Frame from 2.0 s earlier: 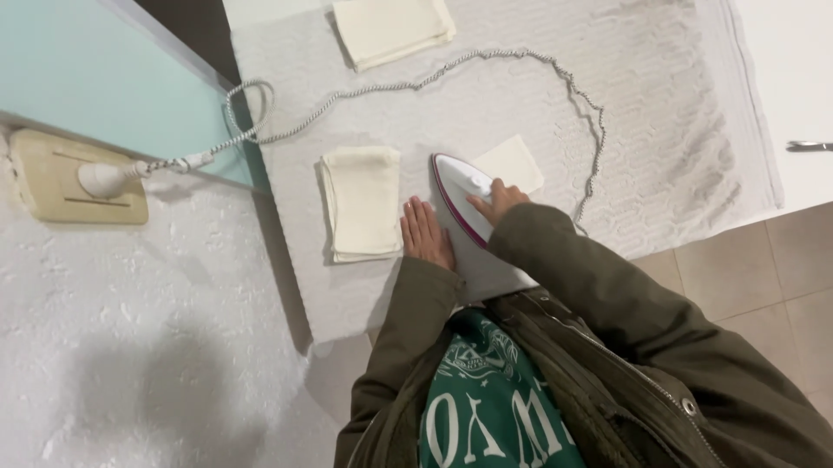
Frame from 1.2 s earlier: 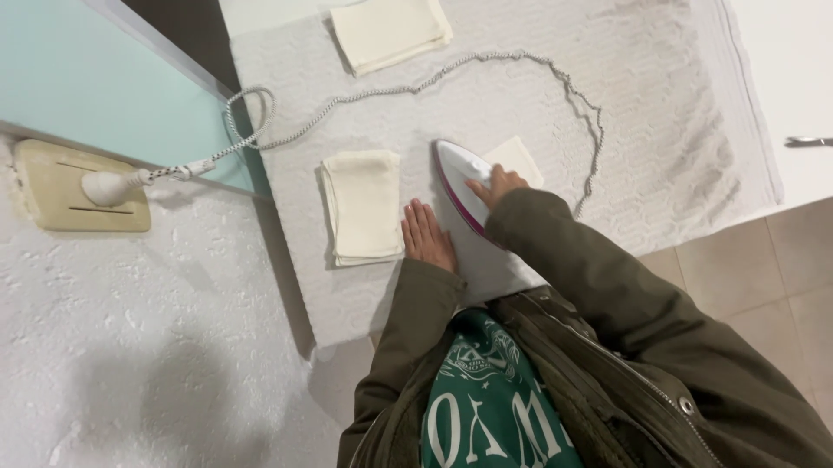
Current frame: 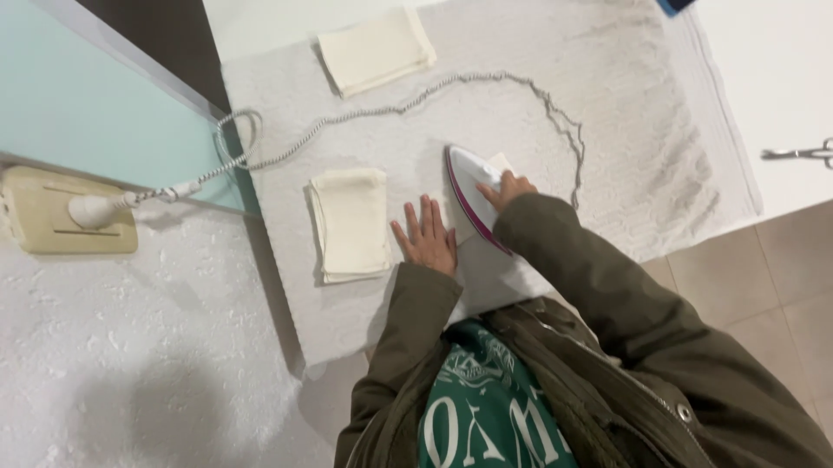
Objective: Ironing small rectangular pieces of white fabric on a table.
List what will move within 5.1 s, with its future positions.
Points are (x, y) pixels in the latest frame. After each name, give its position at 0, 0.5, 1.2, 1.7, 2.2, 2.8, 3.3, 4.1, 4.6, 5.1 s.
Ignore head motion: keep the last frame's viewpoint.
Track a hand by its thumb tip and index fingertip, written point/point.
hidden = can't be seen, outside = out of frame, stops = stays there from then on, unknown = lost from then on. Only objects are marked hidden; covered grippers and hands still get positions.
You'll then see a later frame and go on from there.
white and magenta iron: (479, 192) (487, 178) (502, 175) (515, 173) (526, 169) (566, 149) (624, 154) stops
small white fabric rectangle: (497, 166) (497, 166) (497, 166) (497, 166) (497, 166) (467, 198) (436, 174) (405, 11) (384, 52) (384, 52)
small white fabric rectangle: (351, 224) (351, 224) (351, 224) (351, 224) (351, 224) (351, 224) (351, 224) (351, 224) (374, 191) (420, 226)
left hand: (452, 226)/(432, 198) (451, 227)/(431, 197) (451, 225)/(430, 196) (451, 225)/(430, 196) (450, 226)/(429, 196) (438, 204)/(419, 188) (407, 170)/(397, 161) (347, 17)/outside (384, 180)/(381, 163) (421, 200)/(418, 187)
right hand: (476, 184)/(502, 184) (485, 175)/(512, 177) (500, 166)/(526, 170) (512, 160)/(538, 163) (526, 158)/(552, 163) (553, 146)/(583, 127) (478, 162)/(474, 146) outside (459, 157)/(458, 139) (434, 243)/(432, 217)

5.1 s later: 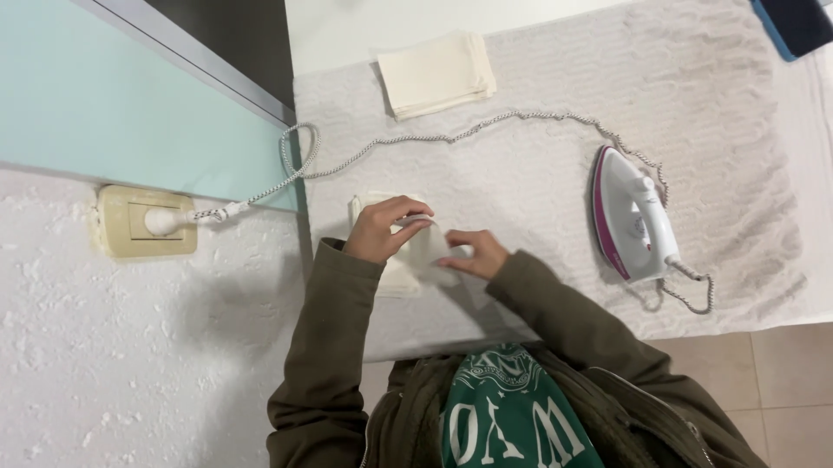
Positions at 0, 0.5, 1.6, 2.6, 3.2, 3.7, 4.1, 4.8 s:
white and magenta iron: (633, 216) (633, 216) (583, 217) (496, 252) (485, 252) (477, 243) (489, 259) (489, 253)
small white fabric rectangle: (423, 250) (509, 270) (499, 267) (468, 269) stops
left hand: (428, 227)/(427, 215) (468, 262)/(467, 252) (454, 263)/(441, 248) (458, 285)/(450, 261) (458, 283)/(444, 257) (447, 286)/(439, 257) stops
right hand: (439, 265)/(441, 242) (533, 242)/(535, 226) (587, 212)/(597, 210) (491, 247)/(513, 239) (479, 250)/(504, 247) (476, 246)/(501, 248) (484, 251)/(509, 251) (486, 248)/(512, 246)

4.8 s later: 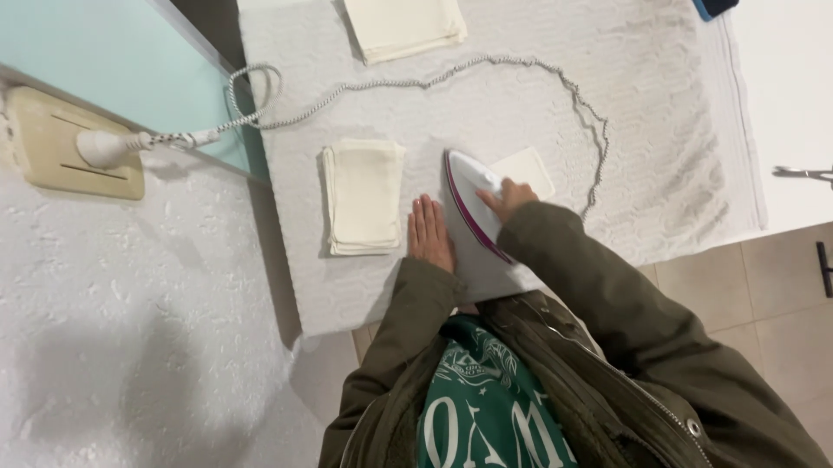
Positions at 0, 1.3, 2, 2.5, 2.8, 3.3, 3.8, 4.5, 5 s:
white and magenta iron: (480, 199) (493, 187) (498, 180) (507, 180) (510, 180) (517, 171) (519, 162) (537, 169) (560, 180)
left hand: (441, 233)/(432, 201) (453, 239)/(461, 213) (474, 217)/(458, 183) stops
right hand: (478, 194)/(502, 193) (490, 178)/(514, 182) (496, 171)/(520, 174) (505, 168)/(527, 171) (510, 166)/(534, 169) (515, 160)/(537, 167) (522, 152)/(544, 162) (536, 154)/(560, 162) (563, 165)/(583, 174)

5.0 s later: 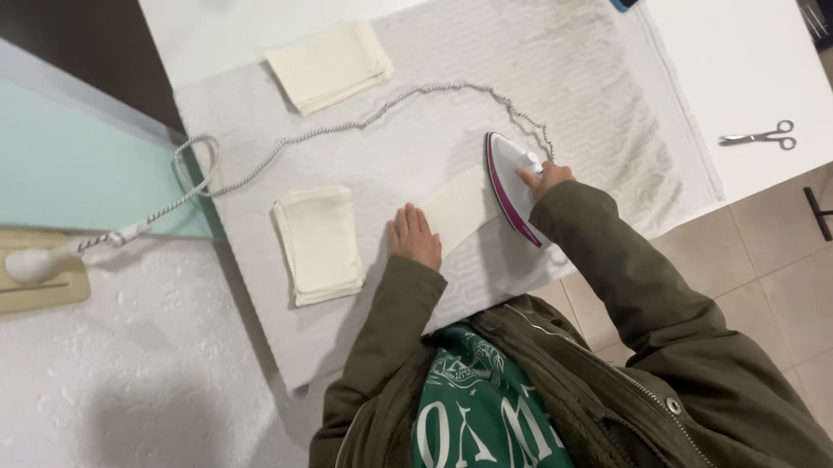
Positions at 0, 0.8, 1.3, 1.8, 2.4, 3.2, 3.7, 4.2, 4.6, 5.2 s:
white and magenta iron: (517, 185) (559, 157) (559, 157) (547, 163) (436, 200) (429, 204) (421, 214) (432, 225) (420, 221) (425, 214)
small white fabric rectangle: (454, 211) (483, 190) (466, 211) (447, 214) (387, 249) stops
left hand: (438, 232)/(417, 204) (473, 185)/(465, 173) (418, 214)/(414, 204) (396, 216)/(393, 219) (391, 219)/(392, 226) (400, 246)/(396, 251) (401, 277)/(399, 268) (403, 273)/(401, 262) (403, 276)/(401, 261) (405, 270)/(398, 251)
right hand: (515, 171)/(538, 175) (488, 201)/(492, 184) (452, 178)/(449, 167) (546, 164)/(566, 157) (432, 206)/(456, 190) (426, 210)/(451, 193) (440, 234)/(445, 212) (429, 231)/(448, 210) (429, 234)/(455, 216) (429, 223)/(456, 208)

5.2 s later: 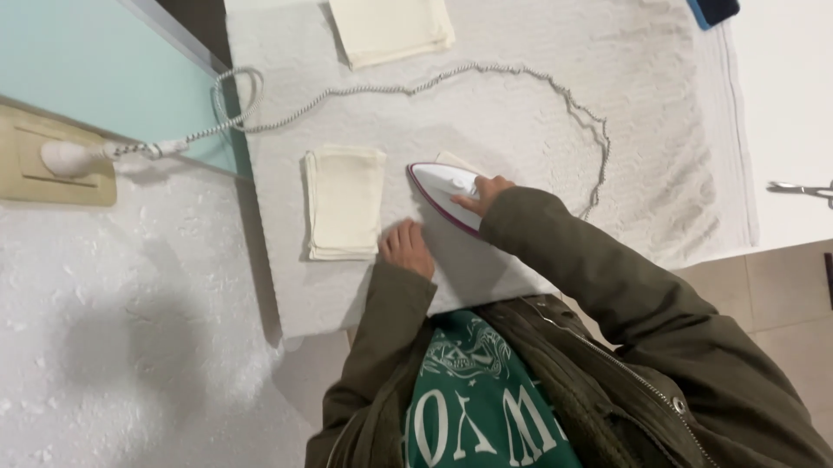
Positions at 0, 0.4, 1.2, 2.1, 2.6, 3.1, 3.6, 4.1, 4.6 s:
white and magenta iron: (454, 195) (466, 195) (471, 181) (480, 181) (497, 192) (549, 216) (595, 202) (554, 183) (507, 203)
small white fabric rectangle: (454, 161) (454, 161) (454, 161) (454, 161) (454, 161) (497, 188) (583, 171) (541, 183) (502, 167)
left hand: (424, 247)/(421, 226) (430, 232)/(424, 202) (429, 230)/(422, 200) (450, 202)/(435, 169) (452, 202)/(435, 169) (453, 179)/(436, 151) (474, 176)/(464, 166) (430, 212)/(419, 193) (451, 238)/(438, 206)
right hand: (456, 204)/(485, 196) (459, 195)/(488, 188) (465, 180)/(494, 182) (475, 179)/(505, 184) (494, 193)/(523, 198) (547, 213)/(574, 222) (594, 199)/(610, 206) (555, 194)/(575, 191) (504, 194)/(526, 197)

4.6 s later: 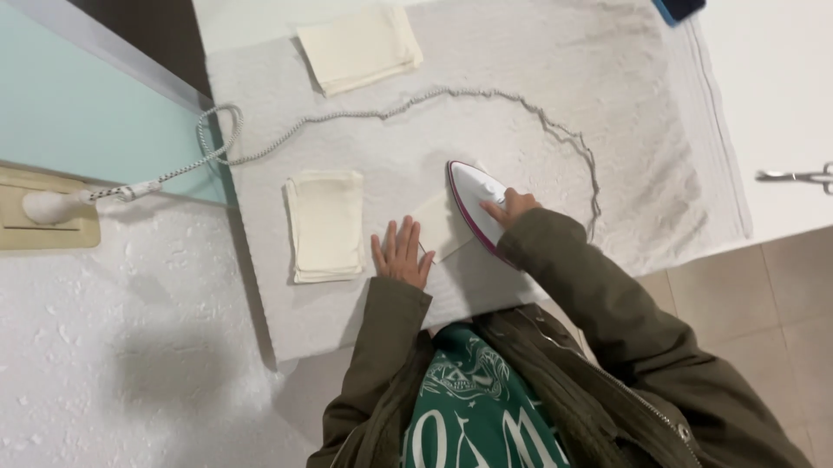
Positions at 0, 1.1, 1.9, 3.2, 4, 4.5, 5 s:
white and magenta iron: (483, 208) (446, 211) (434, 199) (474, 203) (496, 188) (544, 165) (555, 157)
left hand: (431, 248)/(415, 218) (416, 242)/(400, 216) (418, 243)/(400, 217) (447, 229)/(426, 197) (444, 228)/(425, 197) (435, 218)/(416, 193) (421, 214)/(416, 206)
right hand: (480, 199)/(502, 199) (441, 212)/(468, 207) (436, 207)/(466, 209) (469, 200)/(495, 194) (493, 177)/(520, 185) (540, 158)/(569, 148) (480, 170)/(472, 166)

